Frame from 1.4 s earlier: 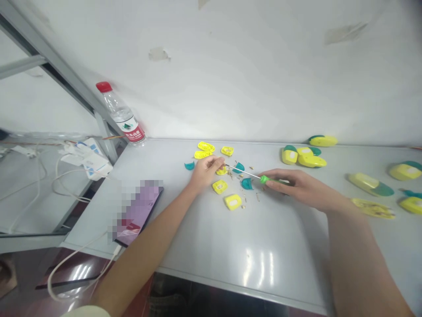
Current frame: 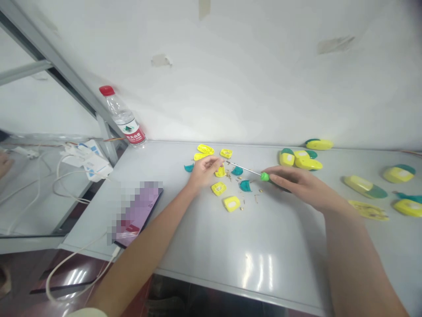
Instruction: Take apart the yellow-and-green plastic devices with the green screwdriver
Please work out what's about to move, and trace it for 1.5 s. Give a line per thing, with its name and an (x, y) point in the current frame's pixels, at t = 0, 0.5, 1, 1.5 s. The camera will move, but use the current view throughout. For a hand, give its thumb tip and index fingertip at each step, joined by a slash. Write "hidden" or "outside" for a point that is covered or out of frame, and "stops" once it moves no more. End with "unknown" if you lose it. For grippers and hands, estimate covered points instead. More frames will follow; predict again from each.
green-handled screwdriver: (264, 176) (265, 175) (263, 176) (268, 167)
left hand: (224, 160)/(223, 162) (226, 163)/(227, 160) (227, 165)/(228, 163) (230, 168)/(229, 168)
right hand: (269, 176)/(261, 176) (269, 174)/(262, 174) (267, 175)/(259, 174) (269, 168)/(266, 168)

